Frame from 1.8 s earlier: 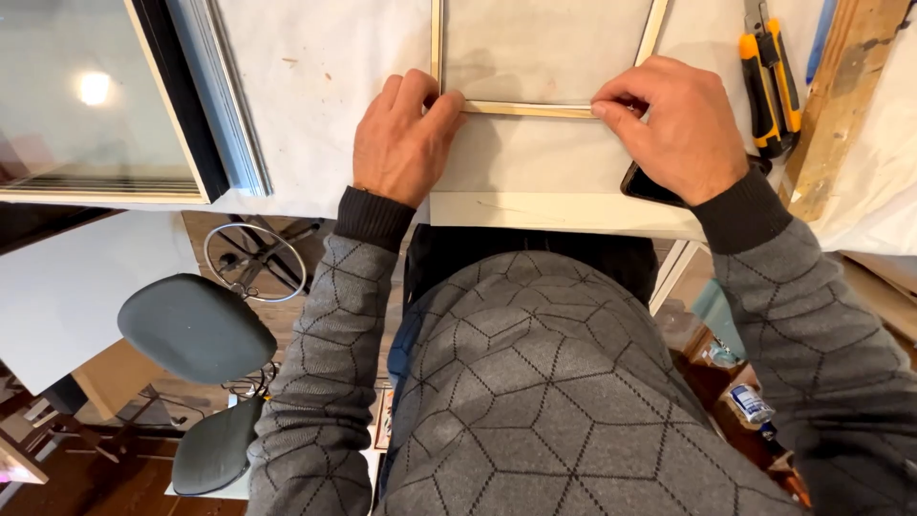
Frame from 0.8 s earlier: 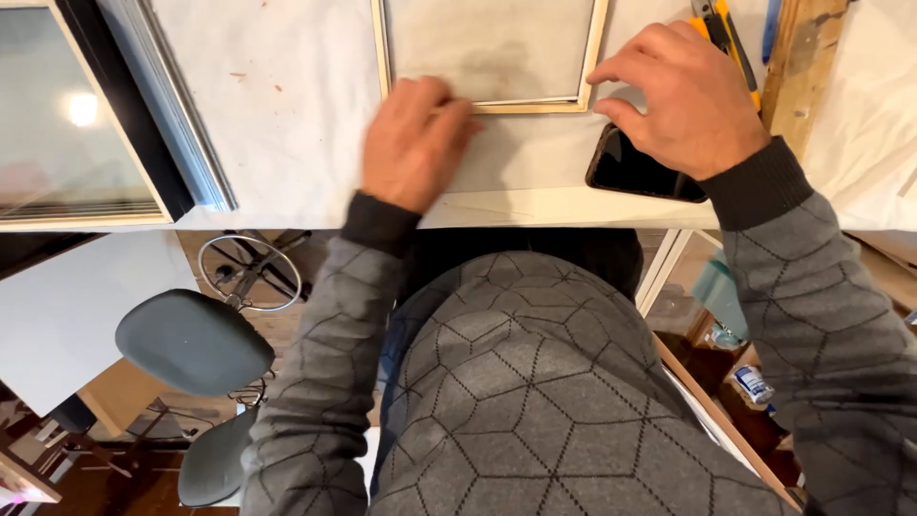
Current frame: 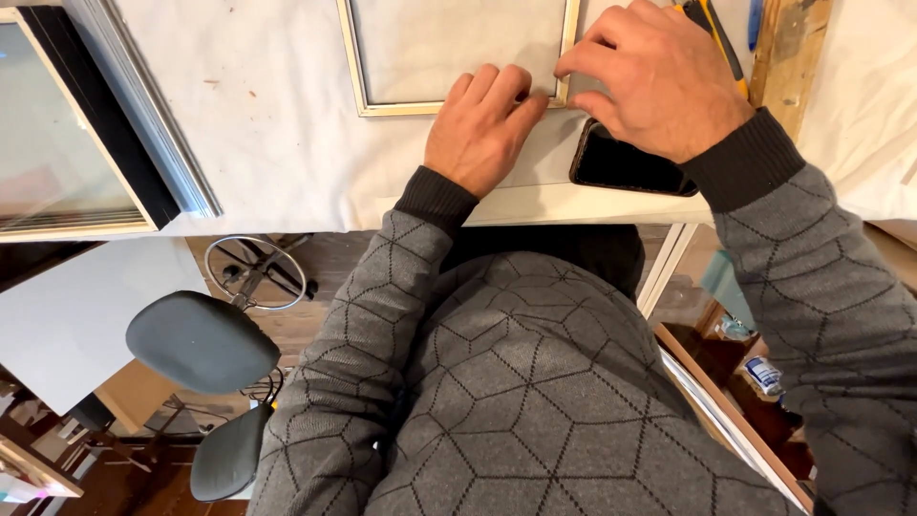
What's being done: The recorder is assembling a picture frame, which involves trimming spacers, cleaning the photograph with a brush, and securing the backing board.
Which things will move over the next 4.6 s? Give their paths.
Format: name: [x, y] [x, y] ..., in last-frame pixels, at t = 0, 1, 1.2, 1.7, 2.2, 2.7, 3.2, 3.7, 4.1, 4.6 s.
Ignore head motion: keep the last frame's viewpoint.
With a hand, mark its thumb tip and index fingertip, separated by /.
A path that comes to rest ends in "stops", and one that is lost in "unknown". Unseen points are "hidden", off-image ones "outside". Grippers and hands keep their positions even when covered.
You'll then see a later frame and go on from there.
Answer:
yellow and black utility knife: [712, 32] outside outside outside outside outside outside outside outside outside
left hand: [527, 115]/[539, 97] outside outside outside outside outside outside outside outside outside
right hand: [577, 105]/[574, 73] [627, 3]/outside [649, 25]/outside outside outside outside outside outside outside outside

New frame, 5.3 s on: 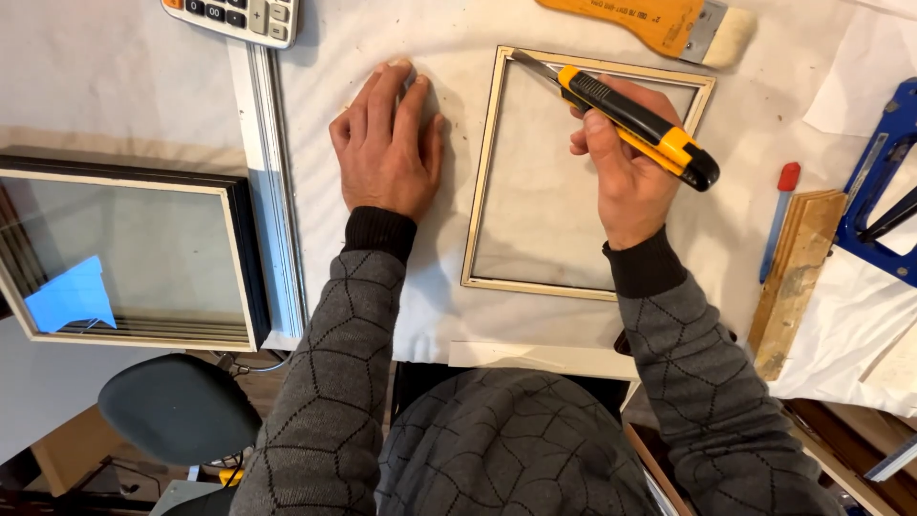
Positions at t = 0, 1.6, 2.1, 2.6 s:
wooden picture frame with glass and black front: [573, 181] [573, 181] [583, 194] [555, 198]
yellow and black utility knife: [633, 125] [749, 192] stops
left hand: [435, 119]/[421, 79] [442, 119]/[431, 83] [640, 92]/[604, 84] unknown
right hand: [597, 115]/[610, 83] [741, 244]/[761, 250] [572, 322]/[546, 316] [590, 333]/[583, 315]

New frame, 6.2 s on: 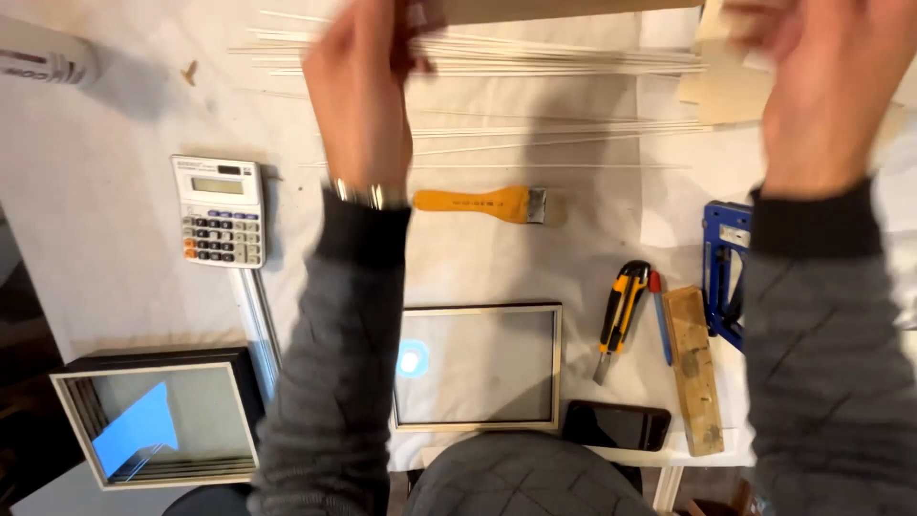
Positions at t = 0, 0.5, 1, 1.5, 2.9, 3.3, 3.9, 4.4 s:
portrait photograph with brown backing board: [566, 9] [530, 390] [513, 467] [406, 436] [380, 469] [447, 478] [533, 478] [543, 489]
flat brush with orange wooden handle: [494, 204] [494, 204] [494, 204] hidden hidden hidden outside outside
left hand: outside/[413, 9] [388, 427]/[403, 374] [389, 491]/[424, 449] [288, 515]/[324, 464] outside/[300, 508] outside/[363, 481] outside/[446, 469] outside/[455, 474]
right hand: outside [674, 407]/[675, 375] [637, 472]/[636, 448] [620, 470]/[620, 452] unknown

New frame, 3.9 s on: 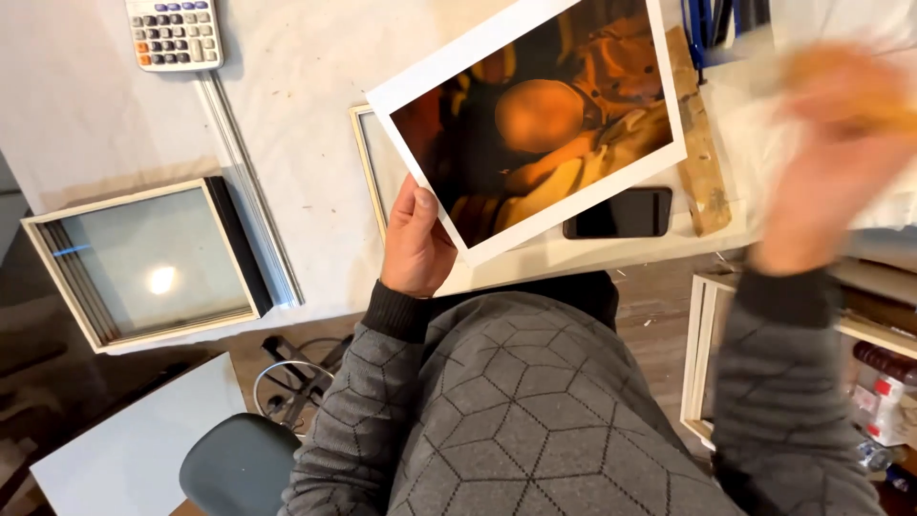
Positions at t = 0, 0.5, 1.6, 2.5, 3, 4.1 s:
portrait photograph with brown backing board: [537, 118] [552, 139] [603, 156] [593, 158] [586, 146] [721, 223]
flat brush with orange wooden handle: [853, 93] [747, 128] hidden outside [808, 190] [835, 117]
left hand: [421, 188]/[443, 150] [435, 204]/[454, 165] [475, 219]/[499, 183] [475, 208]/[497, 175] [471, 198]/[493, 163] [593, 220]/[609, 210]
right hand: [862, 98]/[812, 109] [733, 150]/[736, 132] unknown

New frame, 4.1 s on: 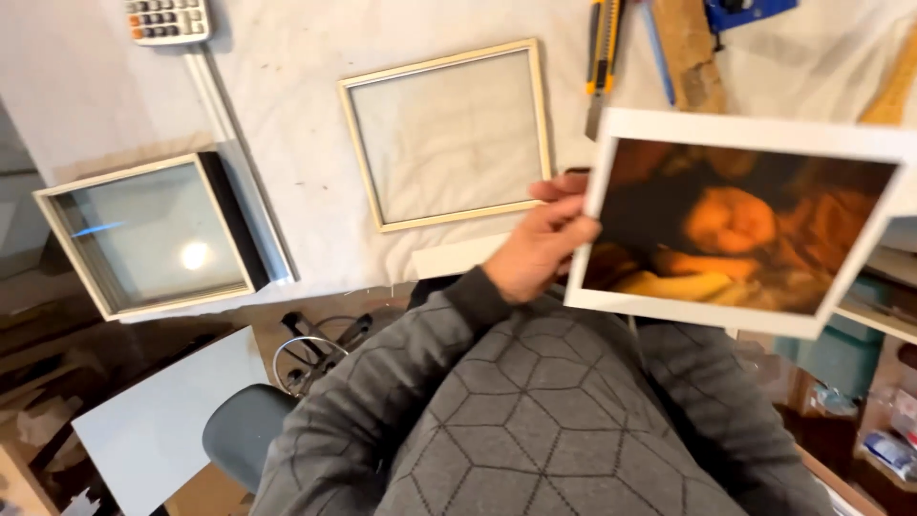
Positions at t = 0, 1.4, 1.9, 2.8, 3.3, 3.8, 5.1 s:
portrait photograph with brown backing board: [734, 225] outside outside [732, 215] [453, 179] [389, 136] [386, 119]
left hand: [589, 221]/[607, 211] outside [894, 404]/outside [648, 149]/[670, 101] [322, 194]/[329, 161] [281, 164]/[281, 139] [278, 149]/[278, 126]
right hand: [614, 184]/[584, 183] outside outside [788, 309]/[809, 277] [574, 183]/[582, 160] [492, 120]/[500, 102] [496, 113]/[504, 95]

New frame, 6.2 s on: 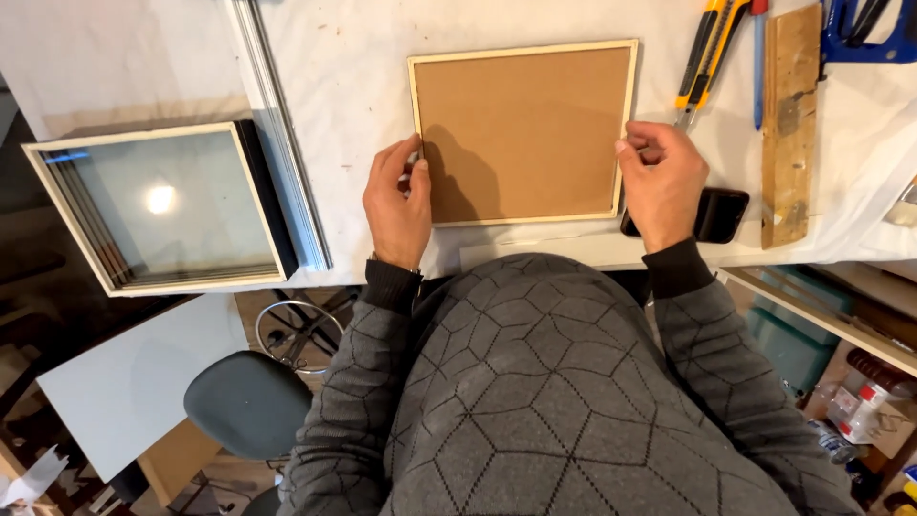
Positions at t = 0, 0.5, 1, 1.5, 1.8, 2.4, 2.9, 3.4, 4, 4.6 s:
wooden picture frame with glass and black front: [521, 138] [522, 133] [523, 143] [545, 167] [591, 177] [592, 171] [615, 189] [602, 206] [593, 217] [537, 68]
portrait photograph with brown backing board: [521, 138] [522, 133] [523, 143] [545, 167] [591, 181] [589, 177] [612, 195] [599, 211] [594, 221] [537, 72]
left hand: [420, 161]/[416, 134] [430, 179]/[411, 134] [427, 168]/[412, 146] [418, 172]/[386, 170] [421, 203]/[397, 212] [424, 203]/[403, 212] [433, 229]/[404, 236] [410, 255]/[384, 252] [395, 231]/[372, 245] [433, 130]/[381, 107]
right hand: [621, 144]/[632, 127] [614, 155]/[636, 137] [615, 148]/[632, 139] [676, 142]/[709, 135] [769, 142]/[813, 152] [760, 139]/[801, 149] [811, 177]/[861, 176] [844, 190]/[879, 198] [848, 201]/[873, 214] [651, 113]/[696, 93]

